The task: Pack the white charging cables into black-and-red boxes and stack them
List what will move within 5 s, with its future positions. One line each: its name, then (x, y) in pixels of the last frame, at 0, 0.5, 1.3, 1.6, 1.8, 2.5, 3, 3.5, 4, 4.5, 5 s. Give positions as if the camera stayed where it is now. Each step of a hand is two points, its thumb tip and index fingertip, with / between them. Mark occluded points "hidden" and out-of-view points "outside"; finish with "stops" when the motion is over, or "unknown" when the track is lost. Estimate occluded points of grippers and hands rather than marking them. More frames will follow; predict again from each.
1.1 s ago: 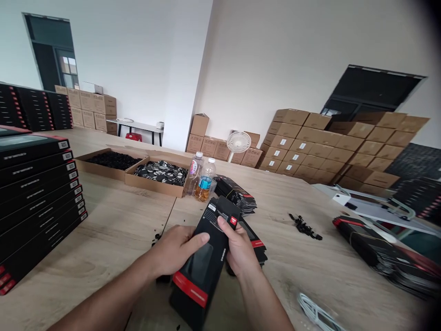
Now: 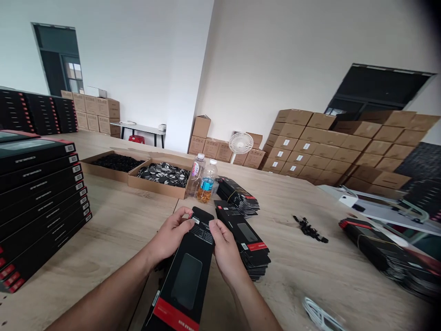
black-and-red cable box: (186, 274) (186, 284) (194, 287) (193, 281) (199, 279) (232, 326) (241, 273) (253, 262) (255, 306) outside outside
white cable in clear tray: (322, 316) (322, 316) (322, 316) (322, 316) (322, 316) outside (329, 316) (249, 259) (254, 303) outside outside
left hand: (197, 218)/(195, 218) (200, 227)/(203, 230) (204, 237)/(209, 226) (201, 225)/(203, 223) (201, 222)/(202, 220) (192, 298)/(238, 281) (201, 270)/(221, 248) (219, 276)/(227, 247) (231, 280)/(246, 251) (237, 287)/(241, 282) (257, 285)/(273, 307)
right hand: (209, 219)/(205, 229) (210, 226)/(211, 224) (211, 230)/(214, 234) (216, 221)/(206, 221) (217, 221)/(208, 215) outside outside/(335, 295) (282, 282)/(329, 251) (281, 297)/(277, 276) (287, 316)/(290, 318) (290, 309)/(286, 302)

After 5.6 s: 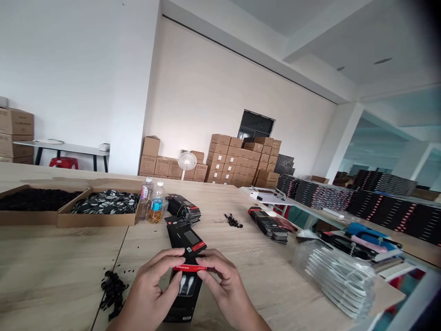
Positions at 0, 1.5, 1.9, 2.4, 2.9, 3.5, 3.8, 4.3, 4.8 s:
black-and-red cable box: (184, 292) outside stops
black-and-red cable box: (186, 236) (155, 224) (133, 216) (151, 221) (149, 223) (142, 211) (145, 212) (149, 213) (152, 214)
left hand: (176, 271)/(186, 261) (155, 231)/(160, 219) (133, 225)/(137, 221) (152, 252)/(156, 244) (148, 240)/(149, 250) (142, 236)/(141, 235) (143, 239)/(146, 238) (144, 240)/(147, 239) (148, 241)/(150, 243)
right hand: (201, 270)/(195, 262) (162, 248)/(159, 235) (162, 233)/(161, 227) (154, 243)/(152, 246) (153, 244)/(149, 254) (149, 265)/(146, 271) (156, 265)/(149, 269) (156, 257)/(152, 261) (155, 257)/(152, 261)

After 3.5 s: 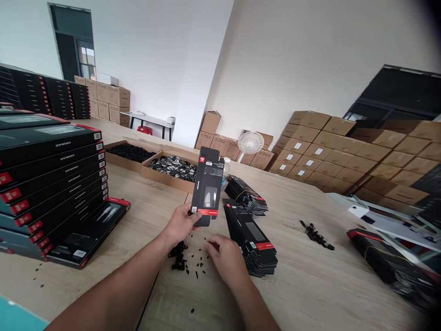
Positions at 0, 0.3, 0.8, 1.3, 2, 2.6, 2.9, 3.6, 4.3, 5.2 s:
black-and-red cable box: (207, 187) (210, 189) (214, 191) (217, 193) (230, 200) (200, 246) (208, 269) (229, 272) (221, 273) (209, 296)
left hand: (207, 213)/(205, 211) (207, 217)/(209, 216) (207, 218)/(210, 217) (211, 221)/(212, 223) (225, 229)/(229, 243) (211, 211)/(225, 228) (231, 247)/(232, 253) (239, 249)/(231, 262) (224, 231)/(214, 207) (229, 248)/(234, 247)
right hand: (208, 244)/(204, 248) (215, 248)/(207, 247) (214, 239)/(210, 240) (215, 239)/(210, 241) (225, 229)/(224, 230) (230, 232)/(227, 235) (246, 229)/(241, 231) (243, 229)/(237, 225) (233, 233)/(234, 215) (242, 232)/(238, 242)

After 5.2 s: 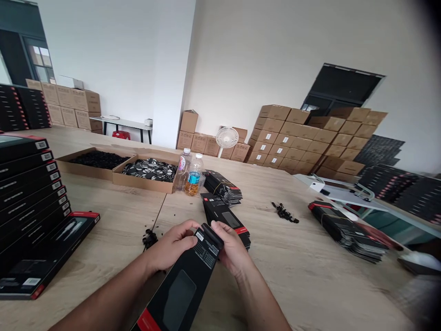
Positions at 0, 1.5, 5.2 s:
black-and-red cable box: (183, 287) (218, 282) (232, 282)
stack of clear cable trays: hidden outside (403, 321)
left hand: (200, 237)/(205, 236) (201, 235)/(193, 233) (192, 262)/(219, 243)
right hand: (211, 220)/(210, 230) (255, 215)/(250, 214) (437, 295)/(382, 283)

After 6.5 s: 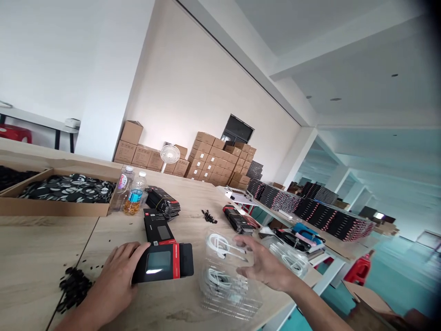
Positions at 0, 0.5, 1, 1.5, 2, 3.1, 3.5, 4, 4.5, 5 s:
black-and-red cable box: (160, 262) (162, 246) (155, 269) (158, 284) (164, 301) (168, 290) (160, 286) outside outside outside
white cable in clear tray: (226, 248) (158, 248) (159, 268) (160, 280) (160, 283) (159, 292) (153, 272) hidden hidden hidden
left hand: (125, 279)/(150, 246) (140, 270)/(148, 241) (145, 259)/(152, 234) (147, 267)/(153, 263) (159, 260)/(171, 254) (153, 280)/(169, 270) (149, 289)/(148, 252) outside outside outside
right hand: (240, 269)/(232, 241) (177, 261)/(187, 220) (172, 256)/(180, 239) (178, 266)/(177, 259) (173, 263)/(174, 260) (184, 271)/(175, 263) (173, 259)/(168, 252) (159, 260)/(160, 245) (155, 246)/(159, 234) (166, 243)/(163, 232)

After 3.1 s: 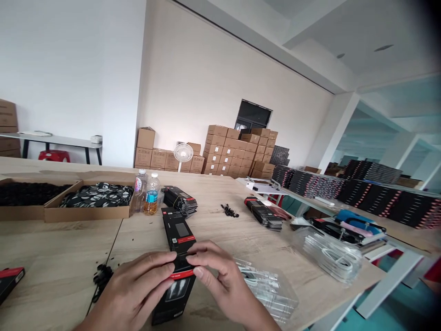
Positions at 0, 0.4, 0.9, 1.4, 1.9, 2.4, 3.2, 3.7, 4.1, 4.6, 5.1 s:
black-and-red cable box: (174, 290) (168, 284) outside outside outside outside stops
black-and-red cable box: (178, 229) (178, 229) (178, 229) (177, 229) (176, 229) (138, 215) (126, 211) (125, 204) (134, 203) (150, 208) (164, 215)
white cable in clear tray: (176, 290) (170, 270) hidden hidden hidden hidden hidden hidden hidden hidden hidden
left hand: (165, 278)/(179, 268) (166, 287)/(159, 250) (7, 287)/(21, 251) outside outside (146, 226)/(154, 227) (131, 241)/(134, 232) (135, 237)/(136, 232) (134, 240)/(136, 237) (137, 245)/(140, 249) (148, 253)/(152, 257)
right hand: (196, 269)/(185, 261) (184, 257)/(179, 250) (177, 258)/(177, 243) (173, 244)/(177, 232) (183, 241)/(180, 230) (157, 244)/(144, 231) (135, 274)/(128, 279) (153, 262)/(148, 265) (148, 264)/(143, 264) (150, 252)/(148, 258) (155, 247)/(151, 252)

